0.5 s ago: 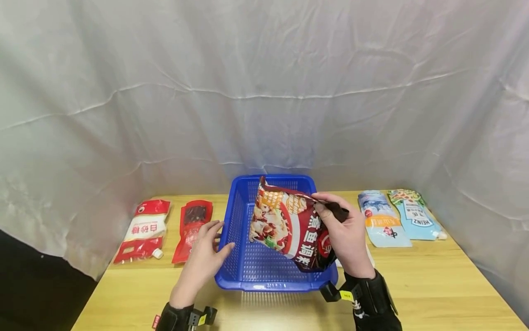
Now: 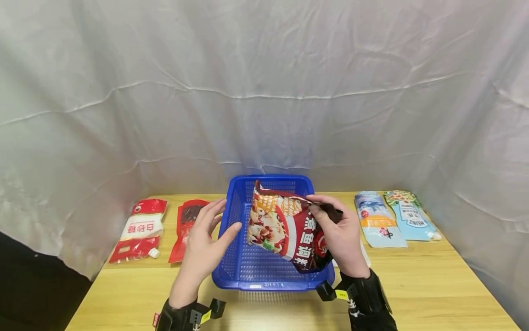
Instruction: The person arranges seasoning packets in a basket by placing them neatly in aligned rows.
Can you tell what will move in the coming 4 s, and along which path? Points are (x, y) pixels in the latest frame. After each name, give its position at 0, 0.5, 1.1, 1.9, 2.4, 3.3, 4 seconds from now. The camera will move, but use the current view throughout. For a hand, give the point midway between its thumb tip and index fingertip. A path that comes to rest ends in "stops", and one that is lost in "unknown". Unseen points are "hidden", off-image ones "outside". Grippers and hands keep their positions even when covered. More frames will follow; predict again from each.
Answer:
dark red fish seasoning packet: (292, 228) (290, 230) (287, 233) (278, 225) (266, 210) (266, 192) (275, 193)
left hand: (235, 212) (259, 210) (267, 217) (250, 208) (234, 201) (228, 198) (237, 200)
right hand: (312, 202) (310, 203) (305, 206) (310, 203) (316, 196) (299, 201) (303, 199)

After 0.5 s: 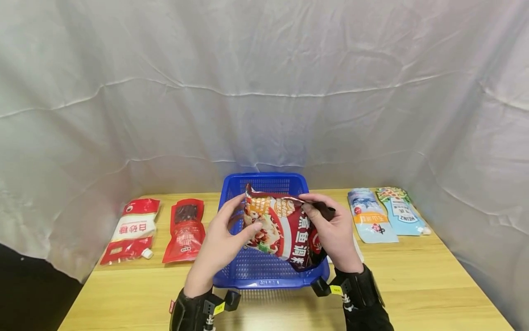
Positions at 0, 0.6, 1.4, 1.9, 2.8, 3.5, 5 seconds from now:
dark red fish seasoning packet: (285, 228) (283, 231) (273, 223) (261, 208) (261, 190) (270, 191) (265, 223)
left hand: (254, 208) (262, 215) (245, 207) (229, 200) (222, 196) (232, 198) (244, 207)
right hand: (305, 201) (300, 204) (304, 201) (311, 194) (294, 199) (298, 197) (284, 212)

